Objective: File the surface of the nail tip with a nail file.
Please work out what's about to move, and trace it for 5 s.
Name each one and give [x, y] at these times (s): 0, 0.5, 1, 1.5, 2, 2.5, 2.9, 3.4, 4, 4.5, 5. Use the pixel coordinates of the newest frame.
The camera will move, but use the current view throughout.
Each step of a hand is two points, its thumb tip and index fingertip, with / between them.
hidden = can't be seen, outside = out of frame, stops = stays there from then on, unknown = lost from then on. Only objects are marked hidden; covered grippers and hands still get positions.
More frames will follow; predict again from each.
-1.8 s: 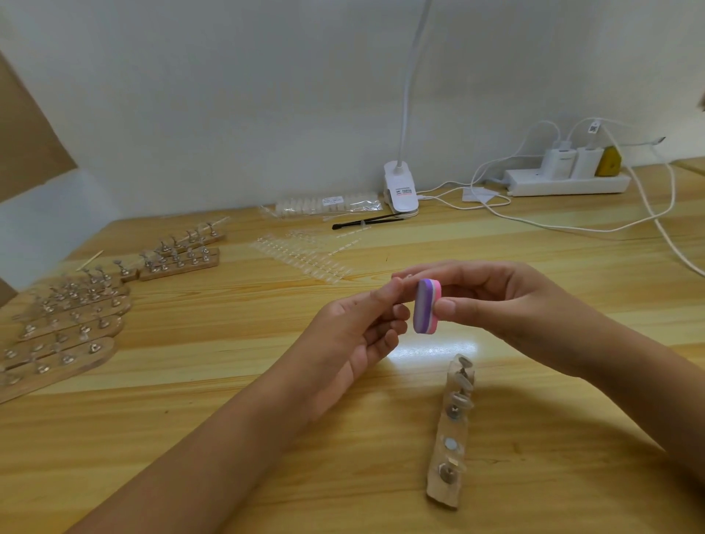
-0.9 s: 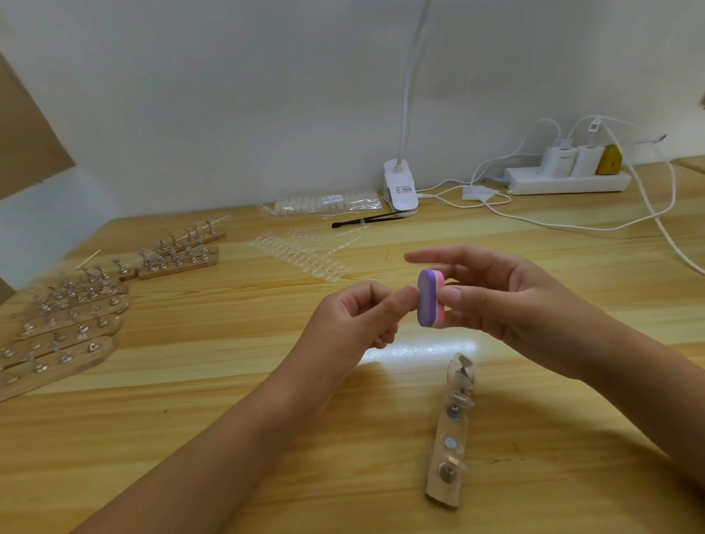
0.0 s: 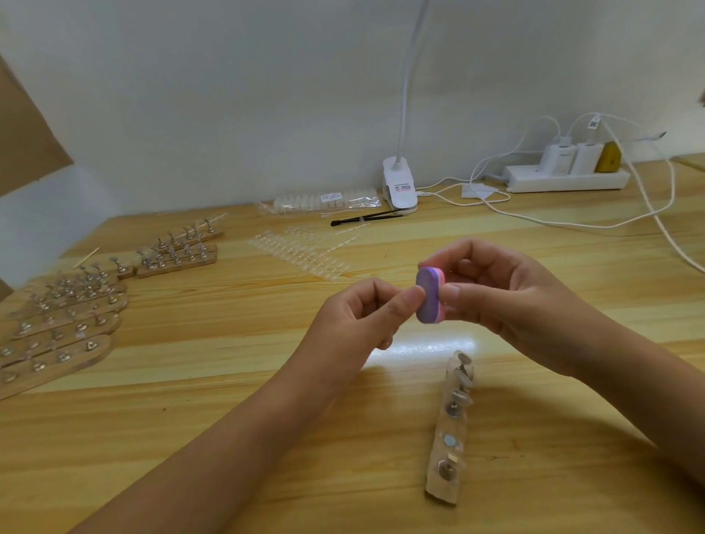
purple and pink nail buffer: [430, 295] [420, 308] [432, 279] [421, 286] [421, 283] [432, 273] [452, 298] [440, 319] [434, 318] [430, 329] [442, 312]
metal stand with clear nail tip: hidden hidden hidden hidden hidden [401, 290] [415, 321] [433, 327] [412, 316] [438, 342] [417, 307]
left hand: [422, 296]/[415, 316] [419, 279]/[437, 305] [417, 279]/[436, 305] [411, 280]/[428, 298] [408, 273]/[408, 297] [430, 301]/[411, 305] [439, 339]/[410, 325] [454, 347]/[434, 329] [435, 338]/[411, 331] [455, 358]/[434, 341] [440, 323]/[421, 321]
right hand: [439, 294]/[421, 272] [423, 313]/[427, 283] [445, 282]/[444, 257] [433, 290]/[431, 265] [437, 283]/[424, 260] [448, 274]/[434, 250] [450, 289]/[425, 285] [438, 306]/[408, 300] [435, 313]/[403, 302] [429, 320]/[401, 309] [443, 298]/[409, 290]

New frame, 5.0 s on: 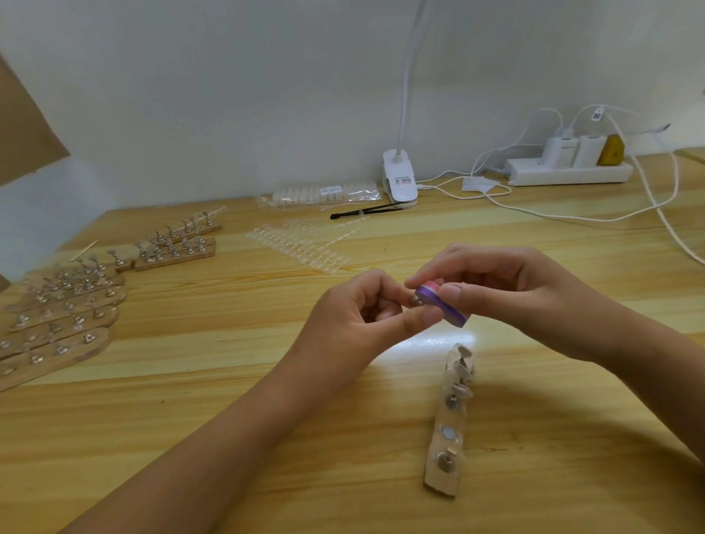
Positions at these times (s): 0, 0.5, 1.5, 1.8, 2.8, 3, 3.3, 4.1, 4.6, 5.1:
purple and pink nail buffer: [442, 304] [441, 276] [434, 286] [435, 287] [434, 282] [433, 287] [431, 286] [433, 307] [433, 300] [437, 304]
left hand: [440, 315]/[421, 313] [440, 311]/[423, 312] [428, 290]/[412, 309] [428, 291]/[415, 307] [435, 304]/[419, 320] [421, 286]/[410, 303] [423, 282]/[419, 303] [413, 262]/[425, 316] [420, 276]/[421, 313] [449, 321]/[425, 341]
right hand: [443, 290]/[409, 282] [450, 267]/[423, 249] [440, 274]/[414, 256] [441, 272]/[412, 255] [443, 275]/[415, 255] [439, 278]/[412, 258] [438, 278]/[412, 259] [435, 287]/[399, 276] [436, 281]/[399, 275] [433, 282]/[392, 279]

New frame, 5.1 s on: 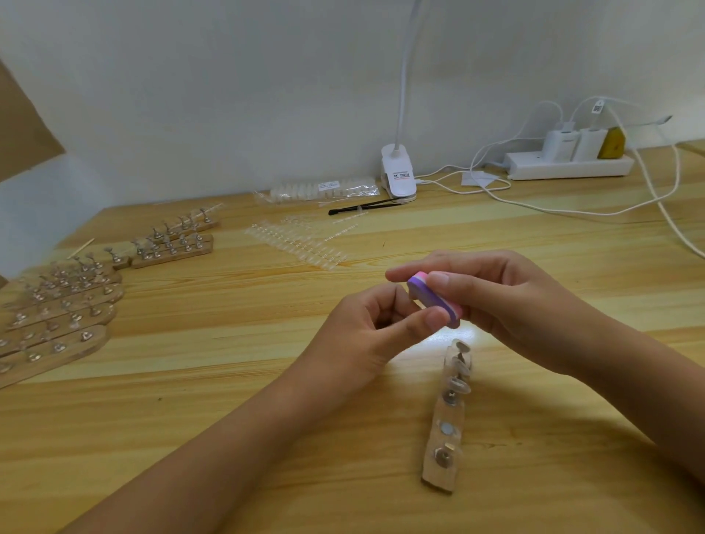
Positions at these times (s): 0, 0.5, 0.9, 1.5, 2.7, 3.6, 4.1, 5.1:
purple and pink nail buffer: [434, 299] [430, 293] [430, 302] [442, 270] [439, 277] [442, 276] [439, 274] [442, 322]
metal stand with clear nail tip: hidden hidden [408, 304] hidden hidden hidden hidden [448, 413]
left hand: [446, 316]/[422, 336] [425, 297]/[404, 310] [431, 321]/[401, 318] [419, 307]/[401, 321] [470, 404]/[420, 394] [490, 458]/[427, 422] [486, 382]/[426, 386] [422, 278]/[393, 307]
right hand: [431, 276]/[389, 274] [425, 275]/[393, 269] [424, 283]/[388, 278] [443, 254]/[413, 245] [440, 259]/[411, 259] [443, 257]/[414, 257] [446, 256]/[418, 246] [438, 291]/[400, 297]

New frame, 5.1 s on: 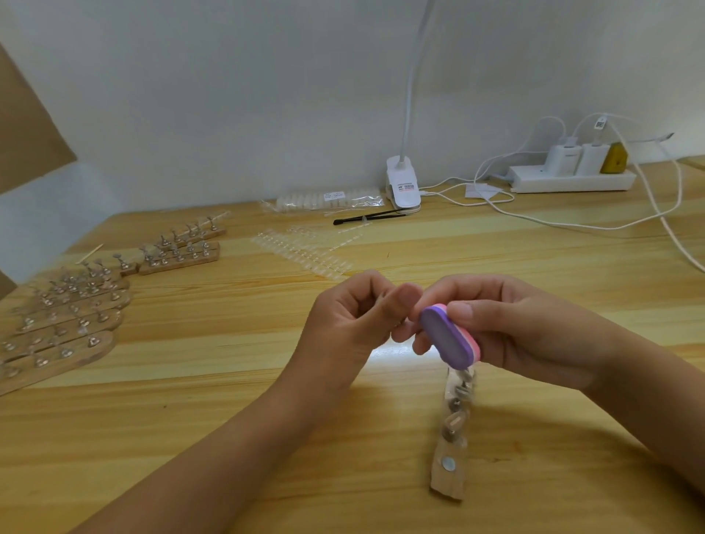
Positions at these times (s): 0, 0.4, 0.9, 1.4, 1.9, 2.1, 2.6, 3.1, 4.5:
purple and pink nail buffer: [448, 336] [444, 325] [423, 323] [422, 318] [432, 314] [430, 306] [421, 321] [425, 312] [442, 304]
metal stand with clear nail tip: hidden hidden [393, 284] [395, 284] [401, 284] [400, 285] [405, 295] [404, 279] hidden
left hand: [429, 292]/[399, 320] [397, 272]/[389, 311] [382, 261]/[405, 299] [395, 267]/[414, 297] [394, 267]/[416, 292] [398, 268]/[408, 285] [416, 280]/[425, 300] [408, 277]/[418, 288] [425, 302]/[432, 311]
right hand: [444, 306]/[406, 311] [437, 312]/[413, 306] [427, 316]/[404, 301] [420, 319]/[400, 302] [428, 316]/[404, 296] [432, 303]/[410, 285] [419, 322]/[400, 303] [427, 309]/[405, 291] [442, 286]/[426, 280]

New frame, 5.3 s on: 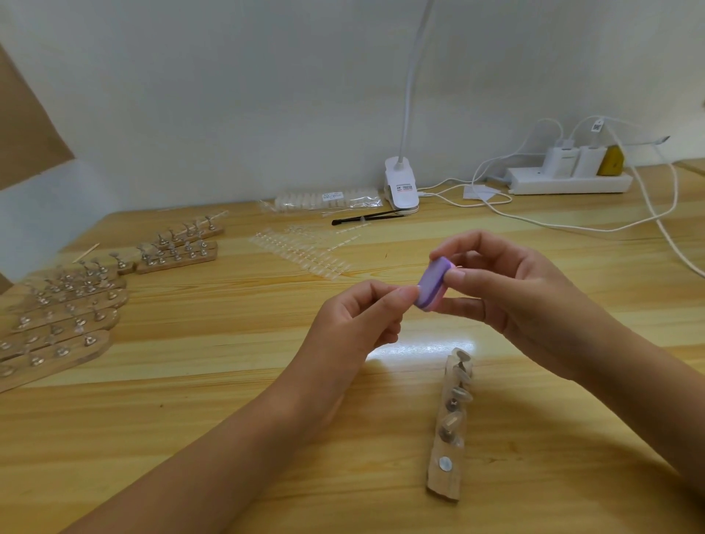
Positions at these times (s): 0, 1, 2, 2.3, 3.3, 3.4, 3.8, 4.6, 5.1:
purple and pink nail buffer: [434, 284] [429, 279] [418, 296] [433, 297] [437, 296] [434, 303] [433, 300] [425, 296] [433, 280]
left hand: [417, 292]/[421, 305] [401, 285]/[413, 293] [409, 284]/[417, 297] [424, 298]/[429, 303] [416, 296]/[418, 301] [428, 310]/[427, 310] [428, 305]/[427, 308] [408, 286]/[409, 293] [409, 286]/[408, 305]
right hand: [448, 283]/[429, 265] [442, 284]/[437, 259] [438, 290]/[428, 268] [434, 281]/[412, 269] [440, 282]/[413, 274] [436, 286]/[411, 279] [434, 285]/[409, 278] [437, 289]/[417, 272] [437, 278]/[427, 248]

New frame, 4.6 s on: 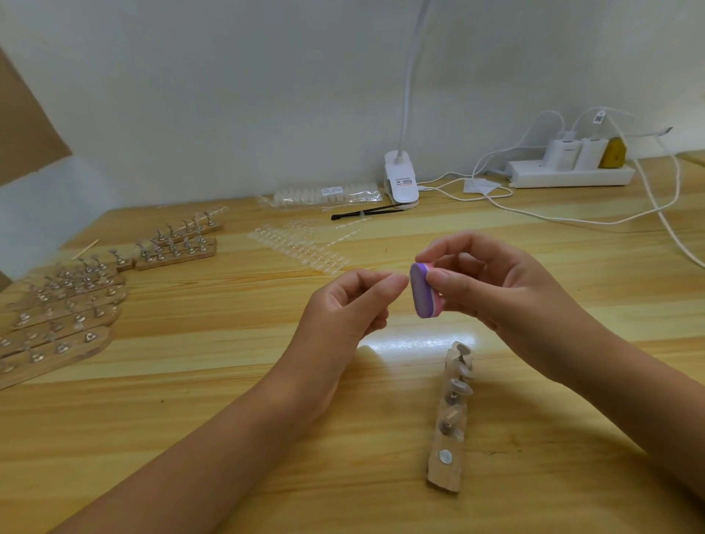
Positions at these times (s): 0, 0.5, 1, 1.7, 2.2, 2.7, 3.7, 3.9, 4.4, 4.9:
purple and pink nail buffer: [425, 290] [432, 273] [433, 269] [445, 262] [435, 276] [424, 293] [431, 283] [437, 264] [418, 284] [421, 308]
metal stand with clear nail tip: hidden hidden [419, 288] [426, 301] [425, 306] [423, 305] [420, 304] [421, 305] [418, 306] hidden
left hand: [407, 279]/[409, 287] [408, 280]/[408, 299] [415, 276]/[424, 298] [422, 290]/[435, 307] [422, 297]/[434, 309] [419, 295]/[431, 310] [412, 292]/[425, 308] [414, 298]/[431, 313] [415, 300]/[420, 315] [418, 306]/[426, 322]
right hand: [437, 282]/[417, 266] [437, 271]/[426, 241] [432, 282]/[418, 261] [434, 285]/[430, 238] [431, 292]/[423, 235] [423, 302]/[411, 252] [429, 295]/[411, 250] [433, 273]/[423, 236] [418, 287]/[409, 252] [424, 308]/[400, 265]

